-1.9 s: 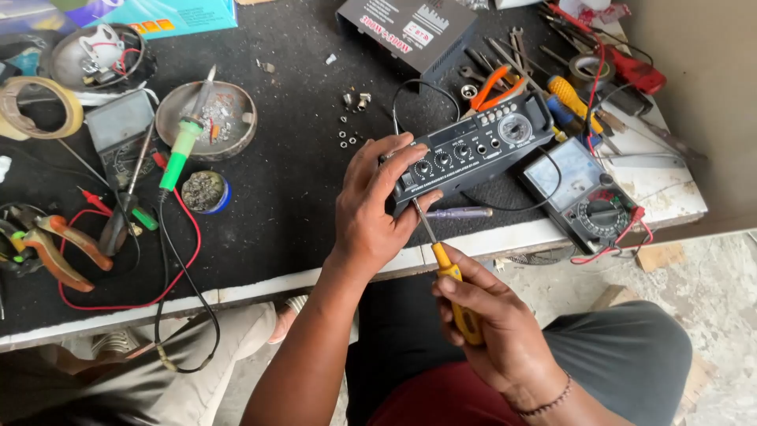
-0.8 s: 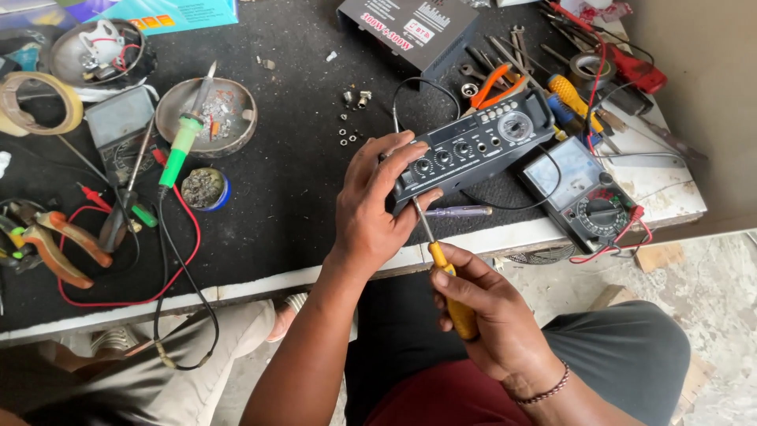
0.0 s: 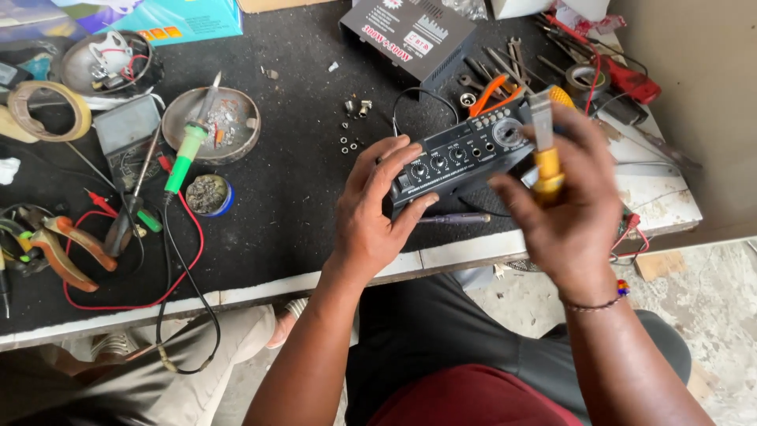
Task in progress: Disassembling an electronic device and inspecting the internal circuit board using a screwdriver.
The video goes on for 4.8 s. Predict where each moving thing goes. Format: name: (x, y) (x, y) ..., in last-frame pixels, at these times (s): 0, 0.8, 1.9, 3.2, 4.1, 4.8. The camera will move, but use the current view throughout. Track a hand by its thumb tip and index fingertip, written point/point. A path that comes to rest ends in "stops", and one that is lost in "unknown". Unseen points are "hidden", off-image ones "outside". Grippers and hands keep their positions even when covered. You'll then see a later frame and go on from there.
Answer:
black amplifier chassis with circuit board: (461, 174) (460, 182) (462, 199) (467, 194) (441, 172) (429, 201)
black amplifier front panel: (464, 151) (455, 150) (455, 160) (469, 176) (448, 194) (441, 249)
yellow-handled screwdriver: (546, 163) (472, 153) (473, 161) (613, 158) (546, 201) (525, 249)
left hand: (432, 193)/(414, 153) (412, 189)/(416, 168) (317, 141)/(324, 134) (427, 227)/(389, 161) (389, 227)/(370, 181) (383, 265)/(374, 223)
right hand: (493, 175)/(523, 128) (445, 185)/(461, 139) (450, 193)/(462, 149) (575, 155)/(580, 134) (502, 206)/(518, 181) (483, 257)/(499, 231)

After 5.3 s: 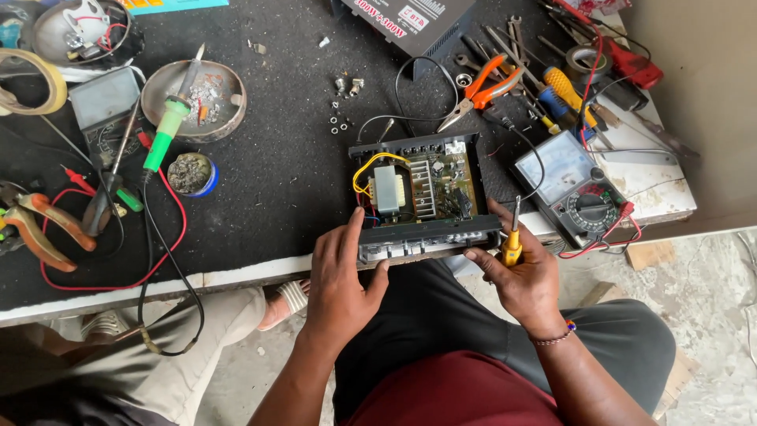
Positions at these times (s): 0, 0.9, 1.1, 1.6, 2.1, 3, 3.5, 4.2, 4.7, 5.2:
black amplifier front panel: (428, 238) (428, 247) (429, 251) (426, 255) (424, 212) (425, 161) (432, 152) (433, 164) (432, 167) (418, 163)
yellow-handled screwdriver: (512, 244) (514, 251) (516, 255) (517, 259) (540, 210) (532, 150) (524, 144) (534, 204) (515, 213) (519, 203)
left hand: (385, 262)/(361, 209) (376, 264)/(354, 236) (376, 271)/(356, 239) (367, 273)/(353, 237) (351, 227)/(339, 194) (361, 177)/(354, 156) (360, 154)/(356, 151) (369, 189)/(359, 160) (390, 203)/(359, 159) (379, 199)/(347, 163)
right hand: (469, 252)/(487, 219) (473, 255)/(488, 241) (477, 262)/(497, 243) (476, 268)/(499, 254) (498, 233)/(518, 188) (499, 162)/(504, 139) (497, 161)/(503, 135) (503, 213)/(508, 193) (481, 221)/(486, 212) (478, 218)/(485, 201)

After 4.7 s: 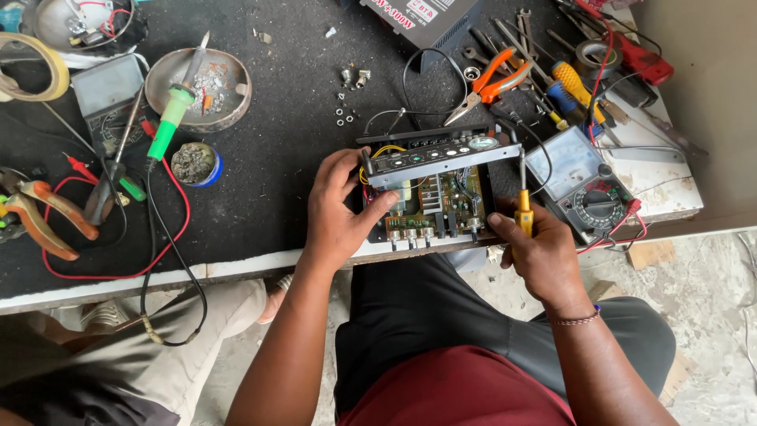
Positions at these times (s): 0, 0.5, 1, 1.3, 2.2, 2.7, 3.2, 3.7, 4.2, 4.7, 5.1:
black amplifier chassis with circuit board: (427, 194) (422, 189) (382, 191) (384, 192) (383, 189) (384, 191) (384, 191) (384, 191) (384, 191) (384, 191) (428, 200)
black amplifier front panel: (442, 161) (428, 156) (383, 160) (391, 161) (391, 161) (394, 160) (395, 160) (395, 159) (395, 160) (399, 160) (441, 167)
yellow-handled screwdriver: (524, 209) (531, 200) (470, 197) (497, 184) (518, 163) (481, 137) (482, 125) stops
translucent purple tester screwdriver: hidden hidden hidden (463, 188) (463, 188) (463, 188) (463, 193) (514, 213) (464, 138) (465, 145) (465, 145)
left hand: (399, 196)/(368, 151) (388, 192)/(356, 155) (347, 190)/(315, 159) (355, 190)/(325, 160) (357, 200)/(328, 171) (350, 200)/(326, 170) (350, 198)/(328, 168) (351, 197)/(331, 169) (350, 197)/(330, 168) (358, 196)/(331, 171) (400, 226)/(370, 191)
right hand: (490, 216)/(495, 208) (487, 213)/(495, 197) (441, 212)/(448, 195) (477, 200)/(474, 180) (511, 190)/(525, 159) (493, 142)/(483, 118) (474, 204)/(487, 193) (533, 240)/(549, 240) (478, 166)/(500, 166) (455, 205)/(454, 195) (500, 202)/(496, 188)

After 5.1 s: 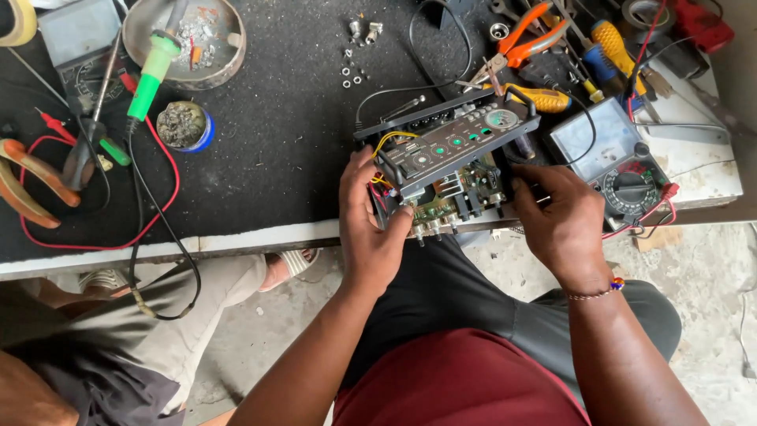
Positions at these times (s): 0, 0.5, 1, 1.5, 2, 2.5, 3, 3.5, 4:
black amplifier front panel: (459, 140) (458, 138) (456, 138) (452, 134) (441, 128) (438, 126) (445, 135) (455, 190) (457, 234)
left hand: (409, 205)/(377, 165) (419, 212)/(361, 151) (420, 185)/(372, 150) (385, 170)/(358, 132) (370, 158)/(358, 145) (368, 154)/(356, 155) (376, 163)/(364, 151) (385, 224)/(362, 165) (387, 251)/(372, 222)
right hand: (521, 182)/(517, 166) (534, 173)/(539, 155) (528, 141)/(541, 102) (543, 142)/(554, 111) (528, 118)/(534, 98) (526, 120)/(530, 92) (538, 129)/(541, 109) (550, 198)/(565, 162) (519, 271)/(545, 223)

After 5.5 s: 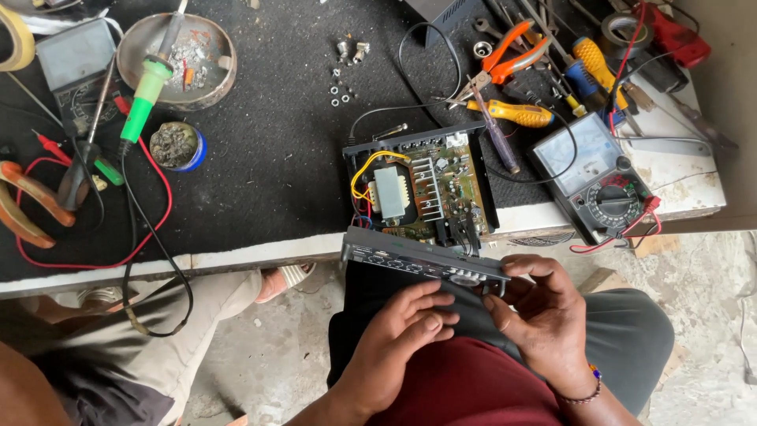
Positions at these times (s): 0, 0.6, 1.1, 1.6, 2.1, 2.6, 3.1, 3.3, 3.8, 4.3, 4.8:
left hand: (436, 317)/(441, 283) (430, 270)/(452, 270) (446, 285)/(441, 289) (441, 273)/(457, 278) (441, 284)/(434, 296) (424, 297)/(421, 274) (423, 291)/(421, 272) (426, 292)/(408, 298) (436, 288)/(423, 296) (431, 289)/(432, 278) (431, 285)/(417, 289)
right hand: (488, 303)/(509, 277) (494, 303)/(513, 281) (493, 320)/(508, 283) (492, 316)/(505, 287) (495, 317)/(504, 285) (487, 326)/(488, 287) (513, 255)/(515, 235) (499, 228)/(492, 207) (482, 211)/(470, 197) (500, 207)/(482, 193) (509, 235)/(502, 214)

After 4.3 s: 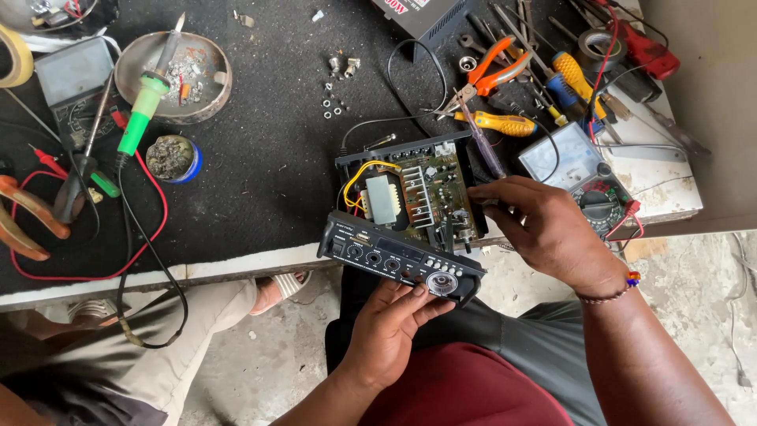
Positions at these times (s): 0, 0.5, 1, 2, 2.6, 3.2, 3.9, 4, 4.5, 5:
black amplifier front panel: (402, 258) (414, 249) (430, 258) (450, 262) (466, 260) (466, 260) (466, 260) (466, 260) (429, 259) (404, 268)
left hand: (422, 291)/(423, 281) (421, 287)/(407, 291) (428, 315)/(435, 306) (456, 206)/(450, 205) (459, 210)/(454, 222) (450, 220)/(450, 226) (450, 215)/(452, 220) (451, 215)/(452, 220) (436, 330)/(436, 337) (421, 283)/(406, 305)
right hand: (486, 210)/(468, 197) (496, 238)/(489, 217) (467, 298)/(461, 266) (463, 286)/(481, 256) (484, 236)/(482, 227) (466, 250)/(468, 246) (476, 252)/(477, 227) (477, 265)/(483, 235) (465, 292)/(471, 266) (464, 296)/(473, 281)

